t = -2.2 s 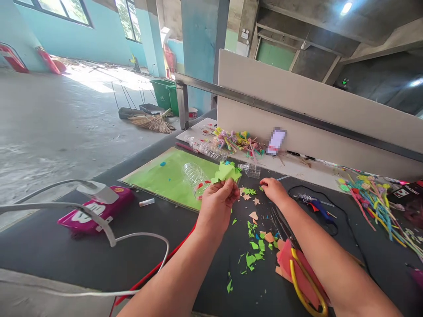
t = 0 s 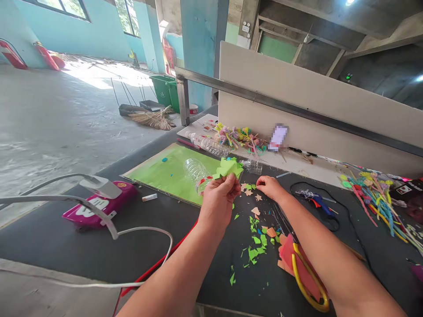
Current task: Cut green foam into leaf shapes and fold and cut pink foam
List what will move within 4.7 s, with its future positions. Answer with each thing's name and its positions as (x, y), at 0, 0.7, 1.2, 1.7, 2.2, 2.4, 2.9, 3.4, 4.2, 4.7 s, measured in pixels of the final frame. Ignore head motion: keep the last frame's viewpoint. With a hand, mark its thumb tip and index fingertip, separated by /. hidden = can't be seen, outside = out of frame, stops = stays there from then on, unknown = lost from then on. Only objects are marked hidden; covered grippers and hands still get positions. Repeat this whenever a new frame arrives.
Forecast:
green foam piece: (229, 168) (232, 169) (230, 169) (231, 169) (232, 169) (232, 169) (232, 170) (232, 170) (252, 183) (303, 223)
small green foam star: (253, 187) (253, 187) (253, 187) (253, 187) (253, 187) (257, 185) (260, 183) (256, 185) (276, 194) hidden
left hand: (237, 175)/(237, 181) (240, 176)/(240, 183) (239, 176)/(238, 183) (239, 176)/(237, 182) (240, 177)/(239, 183) (241, 176)/(239, 182) (241, 177)/(239, 183) (240, 178)/(239, 184) (259, 190)/(256, 196) (313, 239)/(304, 237)
right hand: (255, 185)/(254, 181) (256, 193)/(255, 188) (253, 186)/(253, 181) (253, 184)/(253, 180) (256, 184)/(256, 180) (257, 183)/(258, 179) (259, 181)/(258, 177) (254, 181)/(254, 178) (275, 186)/(273, 186) (317, 240)/(324, 222)

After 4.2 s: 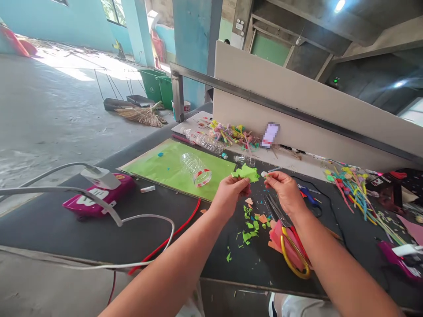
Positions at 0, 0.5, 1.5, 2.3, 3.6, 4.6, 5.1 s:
green foam piece: (246, 173) (289, 205) (290, 214) (290, 215) (289, 218) (287, 219) (288, 224)
left hand: (252, 179)/(249, 185) (296, 217)/(289, 217) (293, 223)/(289, 227) (293, 223)/(292, 228) (293, 226)/(290, 225) (290, 225)/(288, 228) (290, 223)/(290, 228)
right hand: (266, 177)/(265, 177) (300, 218)/(306, 204) (302, 219)/(297, 223) (294, 227)/(291, 222) (293, 228)/(290, 224) (297, 230)/(294, 226) (293, 227)/(293, 226)

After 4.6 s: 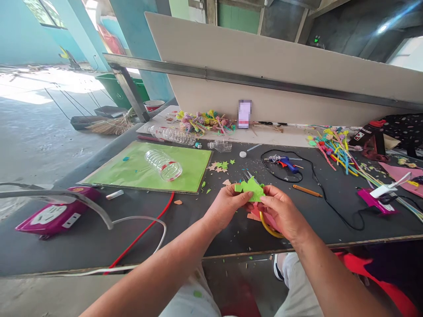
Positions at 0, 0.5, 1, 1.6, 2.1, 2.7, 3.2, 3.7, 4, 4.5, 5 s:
green foam piece: (251, 189) (253, 193) (254, 193) (253, 195) stops
right hand: (260, 197)/(258, 194) (257, 195)/(260, 194) (260, 194)/(259, 195) (259, 193)/(261, 198) (257, 194)/(260, 201) (267, 188)/(259, 193) (263, 193)/(260, 197) (259, 196)/(262, 199) stops

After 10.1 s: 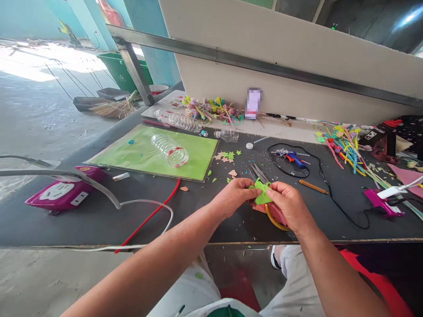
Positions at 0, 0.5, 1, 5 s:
green foam piece: (262, 193) (256, 181) (252, 177) (218, 204)
scissors with yellow and red handles: (270, 210) (270, 210) (273, 201) hidden
left hand: (264, 192)/(261, 195) (256, 181)/(251, 188) (251, 177)/(245, 183) (219, 201)/(217, 211)

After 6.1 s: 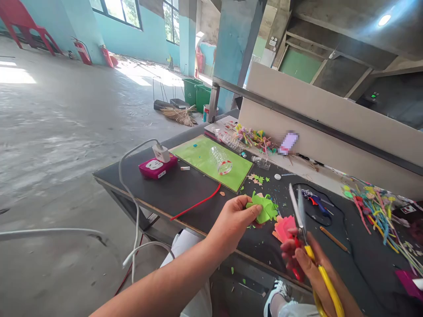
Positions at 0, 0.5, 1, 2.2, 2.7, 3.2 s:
green foam piece: (264, 209) (281, 245) (279, 251) (248, 207) (243, 210) (251, 215)
scissors with yellow and red handles: (306, 247) (312, 244) (304, 246) hidden hidden (280, 262)
left hand: (264, 206)/(260, 214) (285, 244)/(275, 252) (286, 249)/(273, 252) (246, 204)/(242, 206) (242, 209)/(239, 209) (249, 212)/(244, 215)
right hand: (296, 245)/(290, 234) (286, 239)/(292, 225) (277, 247)/(285, 227) unknown

